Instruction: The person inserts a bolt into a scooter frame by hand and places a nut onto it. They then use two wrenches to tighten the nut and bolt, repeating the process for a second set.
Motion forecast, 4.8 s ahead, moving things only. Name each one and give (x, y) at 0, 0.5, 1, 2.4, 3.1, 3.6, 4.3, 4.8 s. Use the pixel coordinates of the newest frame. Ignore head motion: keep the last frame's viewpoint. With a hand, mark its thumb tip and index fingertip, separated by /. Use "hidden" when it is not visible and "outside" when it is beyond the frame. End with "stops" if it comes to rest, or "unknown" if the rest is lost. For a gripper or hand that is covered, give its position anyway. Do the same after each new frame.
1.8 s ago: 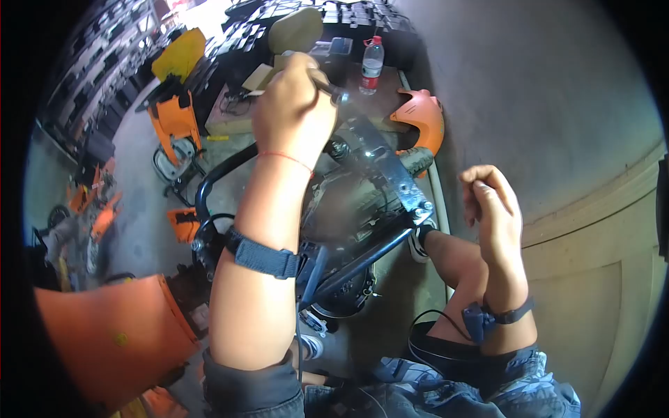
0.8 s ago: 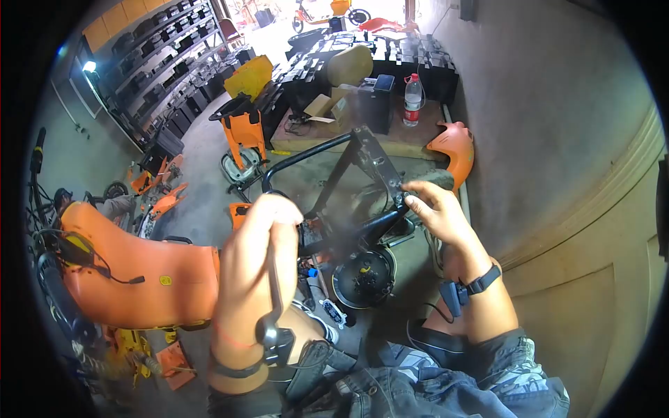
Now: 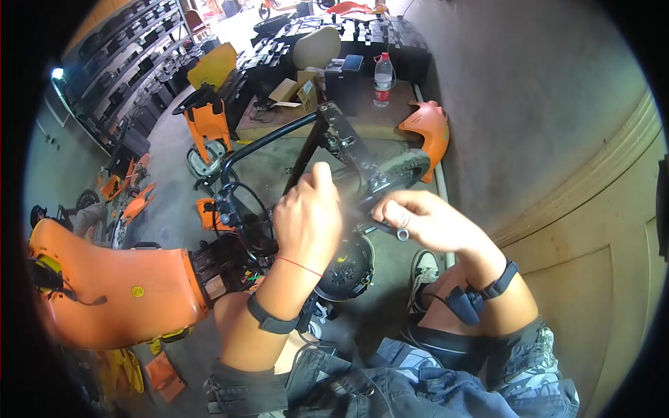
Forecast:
metal socket wrench: (361, 217) (369, 220) (348, 243) (345, 244) stops
left hand: (322, 188)/(322, 177) (352, 196)/(353, 183) (333, 220)/(329, 195) (333, 223)/(336, 199) (329, 223)/(336, 201) (330, 221)/(337, 201) stops
right hand: (381, 209)/(376, 221) (380, 187)/(390, 173) (384, 183)/(391, 177) (387, 185)/(382, 179) (382, 188)/(373, 174) (383, 190)/(374, 173) (382, 192)/(374, 168) (381, 191)/(377, 177)

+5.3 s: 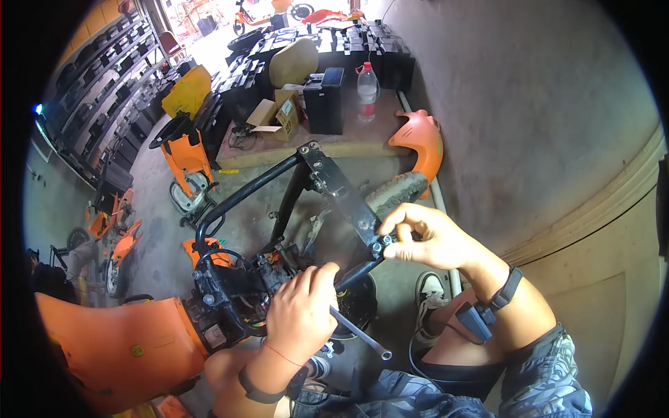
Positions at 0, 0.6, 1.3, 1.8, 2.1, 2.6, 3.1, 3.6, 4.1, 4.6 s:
right hand: (387, 251)/(377, 235) (385, 257)/(376, 233) (383, 255)/(376, 235) (387, 250)/(377, 235) (387, 249)/(378, 235) (384, 250)/(379, 233) (384, 243)/(386, 233) (384, 249)/(381, 237) (390, 248)/(395, 232) (389, 245)/(393, 233)

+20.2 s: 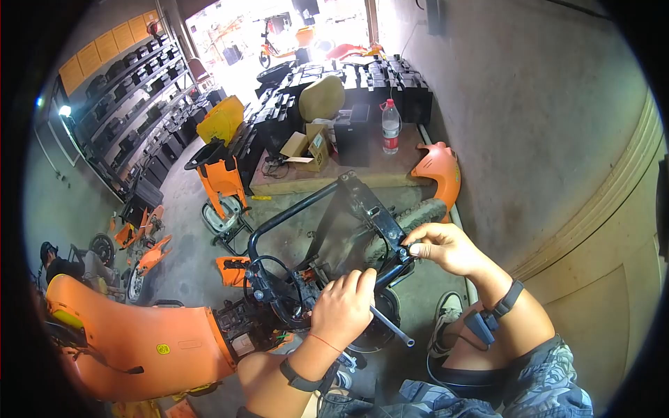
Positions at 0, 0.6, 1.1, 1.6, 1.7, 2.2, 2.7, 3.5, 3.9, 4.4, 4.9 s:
right hand: (409, 252)/(404, 244) (407, 260)/(401, 239) (409, 255)/(407, 238) (408, 258)/(408, 239) (406, 259)/(409, 239) (408, 252)/(407, 243) (408, 252)/(410, 243) (408, 266)/(408, 238) (408, 255)/(405, 244) (411, 253)/(403, 247) (404, 266)/(406, 240)

